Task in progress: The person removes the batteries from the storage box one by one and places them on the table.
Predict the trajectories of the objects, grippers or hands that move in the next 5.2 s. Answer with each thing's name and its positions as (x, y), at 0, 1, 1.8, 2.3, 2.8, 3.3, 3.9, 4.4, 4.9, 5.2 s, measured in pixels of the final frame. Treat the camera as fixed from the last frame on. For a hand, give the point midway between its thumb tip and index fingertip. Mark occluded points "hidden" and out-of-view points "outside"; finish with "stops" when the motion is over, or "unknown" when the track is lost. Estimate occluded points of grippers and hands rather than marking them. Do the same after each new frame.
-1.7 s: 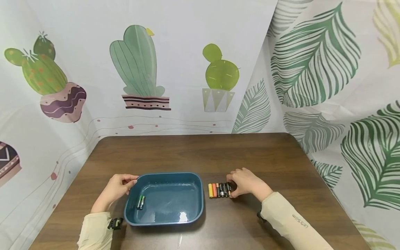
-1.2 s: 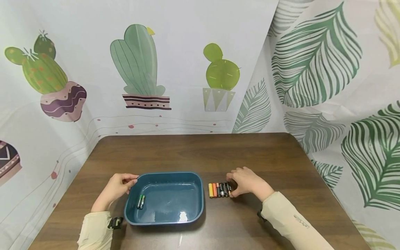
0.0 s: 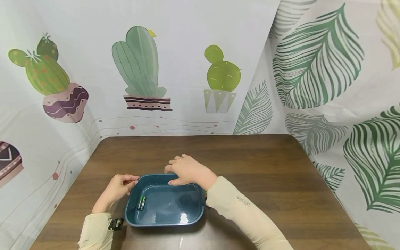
green and black battery: (143, 203) (143, 203) (143, 204) (144, 202) (152, 198) (160, 192) (170, 187) (183, 184) (202, 179) (214, 178)
right hand: (168, 180) (144, 203) (141, 205) (144, 206) (149, 202) (157, 194) (170, 191) (184, 187) (202, 180) (216, 181)

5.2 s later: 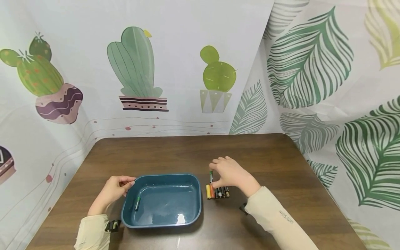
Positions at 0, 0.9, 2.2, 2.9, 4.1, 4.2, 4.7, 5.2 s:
green and black battery: (211, 178) (230, 186) stops
right hand: (212, 180) (232, 189) (232, 192) (208, 172) (150, 186) (147, 188) (142, 198) (139, 204)

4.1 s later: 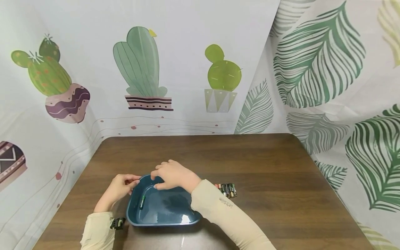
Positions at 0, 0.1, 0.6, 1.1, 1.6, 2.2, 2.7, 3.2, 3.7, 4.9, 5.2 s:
green and black battery: (143, 202) (143, 202) (143, 202) (143, 202) (142, 203) (144, 202) (149, 202) (156, 199) (160, 195) (192, 181) (203, 179)
right hand: (155, 185) (152, 187) (147, 197) (144, 202) (141, 205) (142, 203) (146, 203) (151, 201) (155, 197) (193, 183) (204, 182)

